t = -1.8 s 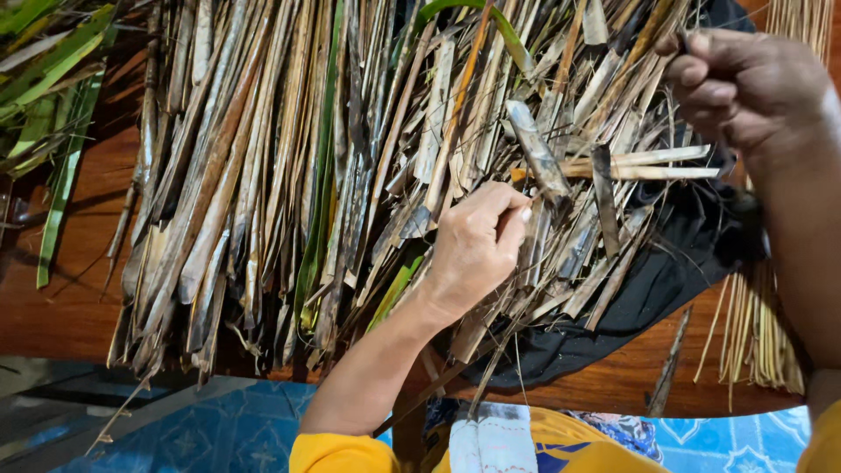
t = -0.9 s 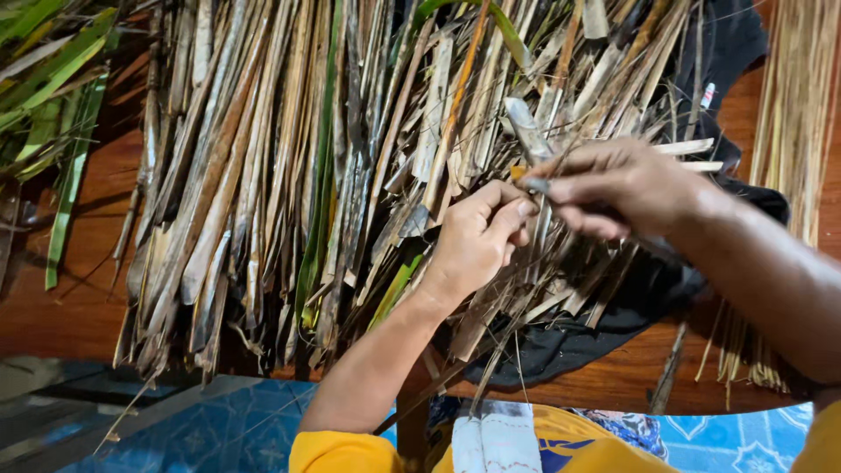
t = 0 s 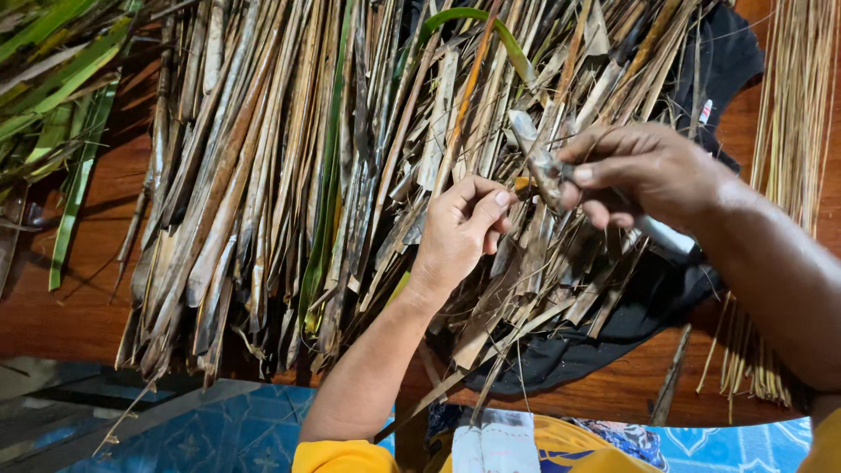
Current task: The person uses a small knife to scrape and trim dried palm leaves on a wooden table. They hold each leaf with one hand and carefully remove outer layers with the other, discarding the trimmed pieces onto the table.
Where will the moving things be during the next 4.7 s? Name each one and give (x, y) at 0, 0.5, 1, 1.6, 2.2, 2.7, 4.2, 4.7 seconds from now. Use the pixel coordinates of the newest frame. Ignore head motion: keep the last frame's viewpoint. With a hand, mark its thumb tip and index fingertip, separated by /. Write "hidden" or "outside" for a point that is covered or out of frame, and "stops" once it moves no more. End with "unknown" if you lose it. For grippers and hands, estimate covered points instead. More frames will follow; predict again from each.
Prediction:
curved knife with black handle: (654, 229) (657, 231) (650, 230) (682, 195) (680, 197) (703, 180) (632, 228) (651, 198)
thin palm leaf midrib: (539, 181) (548, 163) (546, 162) (571, 134) (574, 133) (599, 122) (529, 177) (533, 153)
left hand: (505, 197)/(512, 203) (509, 210)/(522, 201) (512, 197)/(507, 182) (507, 197)/(508, 185) (511, 199)/(511, 194) (507, 201)/(507, 195) (509, 194)/(520, 198) (496, 203)/(508, 211)
right hand: (581, 173)/(554, 168) (591, 154)/(558, 133) (583, 152)/(562, 147) (635, 110)/(612, 88) (645, 105)/(617, 86) (673, 79)/(650, 64) (551, 157)/(532, 154) (567, 120)/(561, 126)

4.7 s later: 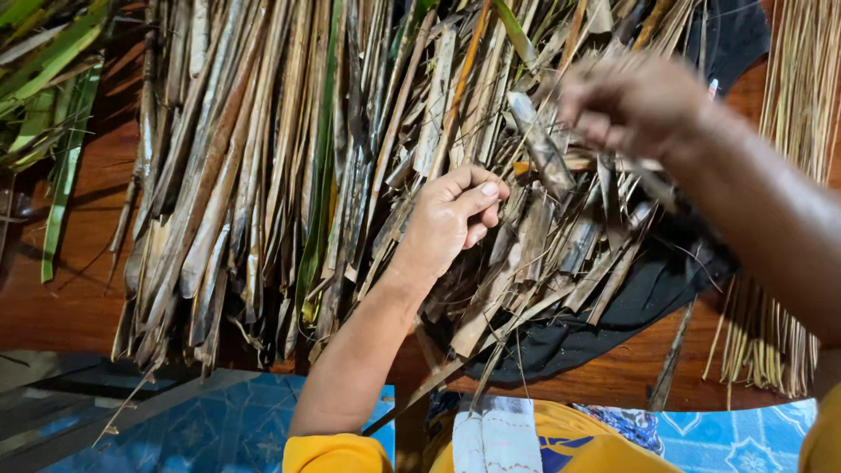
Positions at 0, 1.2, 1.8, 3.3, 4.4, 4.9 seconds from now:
curved knife with black handle: (653, 184) (593, 208) (576, 220) (642, 214) (625, 264) (625, 264)
thin palm leaf midrib: (532, 138) (489, 157) (475, 161) (485, 156) hidden hidden
left hand: (495, 190)/(507, 198) (465, 183)/(470, 183) (460, 180)/(460, 184) (400, 190)/(403, 201) (320, 115)/(335, 120) (330, 184)/(322, 180)
right hand: (568, 103)/(562, 109) (513, 144)/(500, 142) (494, 150)/(475, 157) (584, 121)/(589, 75) unknown

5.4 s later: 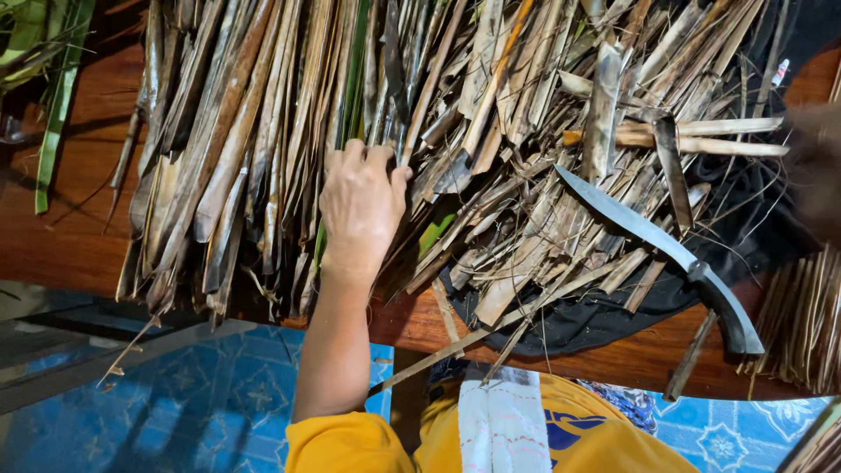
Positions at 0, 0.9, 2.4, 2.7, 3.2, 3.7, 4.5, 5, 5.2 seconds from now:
curved knife with black handle: (666, 244) (657, 221) (687, 211) (684, 212) (783, 161) (801, 168) (718, 207) (742, 182) (777, 174)
gray speckled dried palm leaf: (394, 79) (432, 70) (531, 191) stops
long tan and dark mottled palm leaf: hidden hidden (375, 124) (460, 127) (616, 130) (672, 143) (645, 177) (585, 179) (553, 150)
left hand: (404, 171)/(386, 152) (406, 150)/(417, 131) (377, 130)/(383, 120) (443, 145)/(453, 114) (562, 196)/(573, 156) (574, 112)/(609, 59) (622, 217)/(604, 150) (559, 89)/(552, 38) (541, 70)/outside
right hand: (739, 203)/(754, 214) (640, 172)/(623, 148) (693, 156)/(678, 139) (681, 160)/(671, 140) (771, 128)/(765, 76) (798, 131)/(804, 107) (674, 106)/(657, 87) (733, 86)/(713, 64) (783, 55)/(764, 32)

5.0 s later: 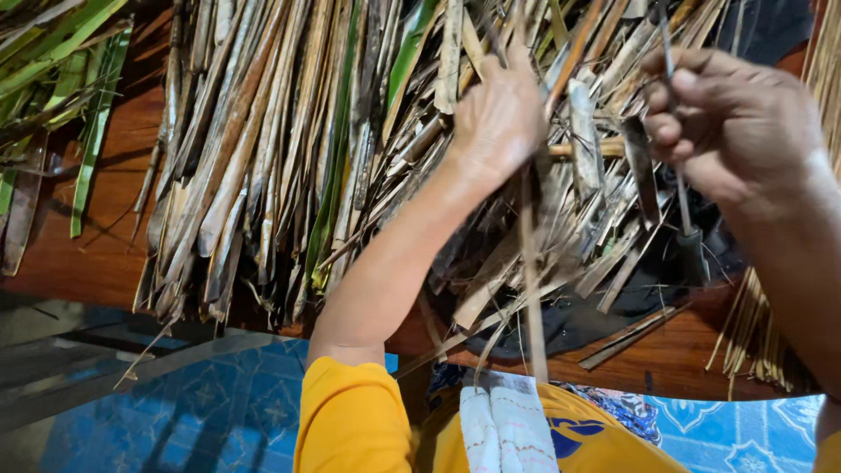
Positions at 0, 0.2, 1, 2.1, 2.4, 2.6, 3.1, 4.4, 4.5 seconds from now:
curved knife with black handle: (681, 181) (712, 173) (651, 186) (630, 229) (643, 225) (644, 210) (630, 208) (644, 210) (643, 213)
long tan and dark mottled palm leaf: (528, 184) (495, 159) (532, 194) stops
narrow brown dried palm leaf: hidden hidden (490, 73) (496, 122) (557, 159) (568, 175) (613, 229) stops
left hand: (528, 104)/(518, 59) (512, 88)/(550, 20) (492, 47)/(472, 32) (464, 178)/(478, 177) (534, 204)/(538, 196) (547, 207)/(543, 193) (374, 140)/(373, 137) (489, 151)/(496, 156) (500, 160)/(504, 166)
right hand: (674, 94)/(652, 74) (714, 63)/(695, 43) (644, 110)/(628, 104) (585, 176)/(560, 141) (592, 152)/(567, 138) (592, 153)/(585, 144) (598, 133)/(580, 111) (615, 130)/(610, 115) (615, 132)/(612, 115)

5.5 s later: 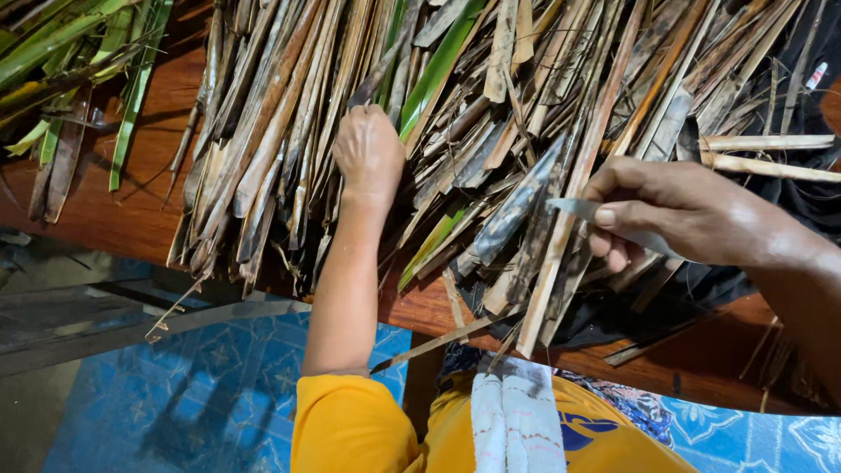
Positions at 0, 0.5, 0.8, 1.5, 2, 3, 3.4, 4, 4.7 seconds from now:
curved knife with black handle: (657, 243) (687, 241) (706, 231) (707, 210) (685, 221) (677, 210) (684, 214) (716, 185) (746, 157)
dark gray-brown dried palm leaf: (394, 53) (458, 40) (637, 40) (708, 65) (723, 64) (707, 64) (707, 60) (660, 61) (681, 76)
left hand: (385, 132)/(378, 129) (442, 126)/(450, 116) (546, 144)/(552, 138) (557, 187)/(571, 186) (584, 180)/(579, 154) (573, 189)/(583, 195) (576, 196)/(581, 217) (588, 181)/(602, 175) (547, 186)/(561, 194)
right hand: (598, 212)/(584, 228) (633, 176)/(606, 173) (656, 152)/(638, 152) (664, 132)/(629, 86) (619, 152)/(606, 156) (624, 188)/(587, 157) (644, 201)/(593, 185) (627, 152)/(604, 146) (763, 36)/outside

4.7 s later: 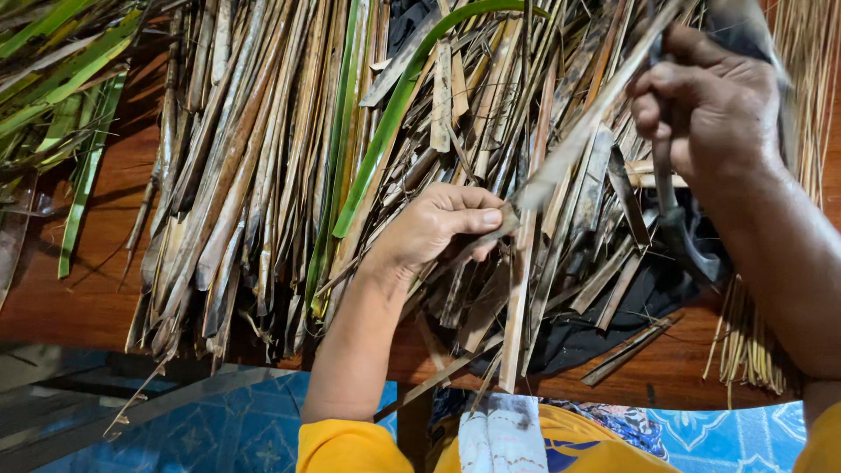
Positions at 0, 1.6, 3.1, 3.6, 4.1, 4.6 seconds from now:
curved knife with black handle: (664, 177) hidden (654, 193) (732, 127) (659, 188) (639, 212)
dark gray-brown dried palm leaf: (591, 118) (535, 153) (581, 106) (619, 80) (574, 119) (547, 153)
left hand: (499, 222)/(512, 228) (376, 236)/(378, 200) (547, 153)/(545, 122) (506, 169)/(511, 159) (529, 160)/(533, 180) (524, 210)/(537, 206)

